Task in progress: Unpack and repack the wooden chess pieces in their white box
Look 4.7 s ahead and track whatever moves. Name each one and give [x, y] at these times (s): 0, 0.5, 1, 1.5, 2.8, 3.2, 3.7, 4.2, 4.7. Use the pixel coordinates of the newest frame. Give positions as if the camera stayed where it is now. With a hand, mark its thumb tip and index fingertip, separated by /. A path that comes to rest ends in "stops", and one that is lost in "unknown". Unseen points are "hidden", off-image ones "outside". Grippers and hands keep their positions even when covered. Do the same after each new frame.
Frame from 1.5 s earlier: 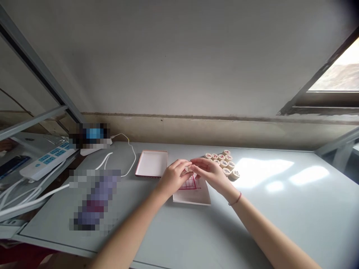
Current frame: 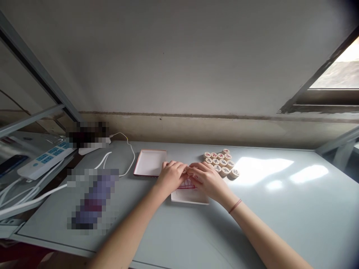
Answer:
round wooden chess piece, red character: [226, 151] [226, 151] [226, 151] [228, 151] [198, 172] [199, 170] [205, 164] [201, 171] [196, 173]
round wooden chess piece: hidden hidden hidden hidden [199, 176] [195, 173] [187, 172] [194, 177] hidden
left hand: [187, 175]/[188, 169] [187, 173]/[190, 169] [190, 177]/[192, 170] [190, 174]/[194, 171] [180, 176]/[189, 167] [198, 178]/[202, 167] [193, 173]/[193, 173] [195, 178]/[195, 175] [182, 175]/[182, 167]
right hand: [192, 174]/[188, 174] [194, 173]/[190, 174] [194, 174]/[192, 173] [226, 148]/[228, 147] [196, 173]/[196, 171] [198, 172]/[197, 170] [206, 163]/[205, 164] [201, 173]/[198, 172] [199, 175]/[197, 177]

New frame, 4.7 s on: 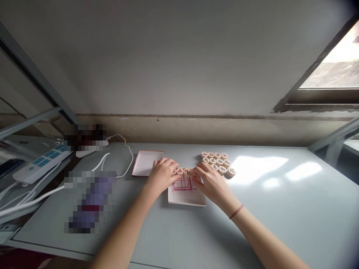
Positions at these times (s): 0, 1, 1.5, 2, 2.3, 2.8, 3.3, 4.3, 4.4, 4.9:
round wooden chess piece, red character: [205, 155] [205, 155] [203, 155] [192, 167] [191, 169] [193, 168] [194, 167] [180, 178] [179, 178] [175, 177]
round wooden chess piece: hidden hidden hidden [188, 171] [183, 172] [179, 170] [181, 180] hidden hidden hidden
left hand: [180, 175]/[180, 167] [177, 175]/[176, 165] [175, 167]/[176, 163] [192, 175]/[193, 165] [186, 176]/[188, 168] [181, 174]/[183, 167] [180, 186]/[188, 178] [170, 176]/[172, 178] [167, 174]/[168, 179] [169, 178]/[170, 180]
right hand: [197, 175]/[194, 177] [202, 159]/[203, 156] [202, 154]/[200, 155] [188, 170]/[189, 167] [190, 172]/[190, 168] [192, 170]/[192, 167] [194, 168]/[193, 166] [183, 181]/[178, 181] [182, 182]/[179, 184] [179, 180]/[179, 181]

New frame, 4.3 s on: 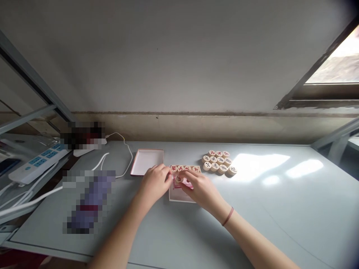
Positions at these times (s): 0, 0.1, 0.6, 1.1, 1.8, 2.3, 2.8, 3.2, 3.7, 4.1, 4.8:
round wooden chess piece, red character: [212, 152] [212, 152] [212, 152] [211, 151] [211, 149] [192, 168] [200, 170] [195, 173] [183, 176] stops
round wooden chess piece: hidden hidden hidden hidden hidden [188, 173] [172, 169] [183, 180] hidden hidden hidden
left hand: [169, 175]/[172, 178] [167, 173]/[168, 178] [168, 177]/[170, 179] [171, 171]/[172, 175] [179, 169]/[181, 172] [197, 179]/[198, 165] [177, 167]/[179, 167] [185, 182]/[186, 183] [180, 178]/[180, 174] [182, 177]/[183, 165] [185, 178]/[191, 168]
right hand: [183, 181]/[178, 180] [183, 181]/[179, 184] [180, 179]/[180, 180] [208, 155]/[208, 155] [209, 154]/[209, 151] [190, 172]/[192, 172] [200, 168]/[199, 169] [196, 174]/[195, 172] [186, 180]/[182, 182] [187, 178]/[184, 180] [197, 171]/[196, 171]

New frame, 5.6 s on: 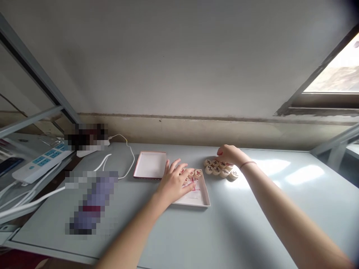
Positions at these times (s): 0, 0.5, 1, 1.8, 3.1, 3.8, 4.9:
round wooden chess piece, red character: [222, 154] [209, 154] [198, 173] [206, 173] [195, 180] [191, 179] hidden
round wooden chess piece: hidden [211, 159] [194, 177] [193, 185] hidden hidden hidden
round wooden chess piece, red character: [229, 158] [229, 158] [229, 158] [229, 158] [229, 158] [229, 158] [218, 153]
left hand: [195, 184]/[193, 172] [195, 179]/[195, 164] [199, 180]/[200, 173] [198, 186]/[197, 188] [192, 183]/[190, 170] [194, 185]/[193, 169] [196, 179]/[194, 167]
right hand: [218, 160]/[217, 158] [206, 156]/[205, 151] [198, 175]/[195, 171] [205, 171]/[201, 170] [196, 183]/[194, 183] [197, 182]/[192, 180] [210, 158]/[210, 157]

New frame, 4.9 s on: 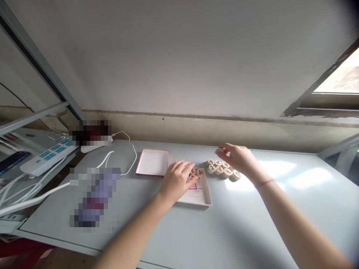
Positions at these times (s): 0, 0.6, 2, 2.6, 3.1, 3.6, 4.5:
round wooden chess piece, red character: [221, 152] [209, 173] [201, 177] stops
round wooden chess piece: [222, 156] [191, 175] hidden hidden hidden hidden hidden
round wooden chess piece, black character: [210, 162] [210, 162] [210, 162] [209, 162] [195, 173] [197, 178] [182, 186]
round wooden chess piece: hidden hidden hidden hidden [190, 177] [179, 188] hidden
left hand: [198, 178]/[197, 166] [196, 176]/[197, 170] [185, 172]/[185, 173] [182, 171]/[184, 172] [195, 180]/[199, 170] [182, 192]/[184, 191] [176, 188]/[178, 187]
right hand: [213, 157]/[213, 156] [208, 174]/[205, 173] [204, 179]/[203, 176] [210, 162]/[207, 161] [193, 176]/[192, 174] [196, 181]/[195, 178] [187, 190]/[178, 185]

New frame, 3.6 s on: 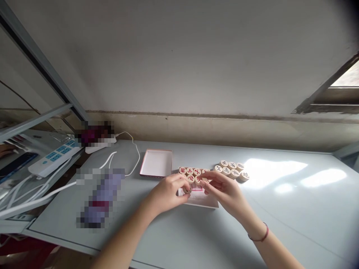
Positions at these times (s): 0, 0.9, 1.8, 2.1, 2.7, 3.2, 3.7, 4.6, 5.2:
round wooden chess piece, black character: [203, 179] [187, 188] [184, 186] stops
round wooden chess piece, black character: [224, 164] [224, 164] [224, 164] [224, 164] [224, 164] [224, 161] [202, 177] [208, 177] [195, 188]
round wooden chess piece: hidden hidden hidden hidden hidden hidden [197, 181] [193, 190] hidden
left hand: [187, 193]/[189, 193] [181, 189]/[183, 188] [179, 189]/[181, 184] [178, 189]/[181, 184] [184, 186]/[185, 182] [190, 173]/[193, 176] [205, 186]/[207, 176] [196, 195]/[195, 197] [184, 177]/[185, 180]
right hand: [202, 182]/[201, 179] [192, 191]/[183, 186] [189, 190]/[187, 194] [189, 189]/[189, 192] [216, 161]/[216, 158] [220, 162]/[220, 158] [200, 178]/[199, 174] [209, 178]/[207, 174] [197, 191]/[194, 197]

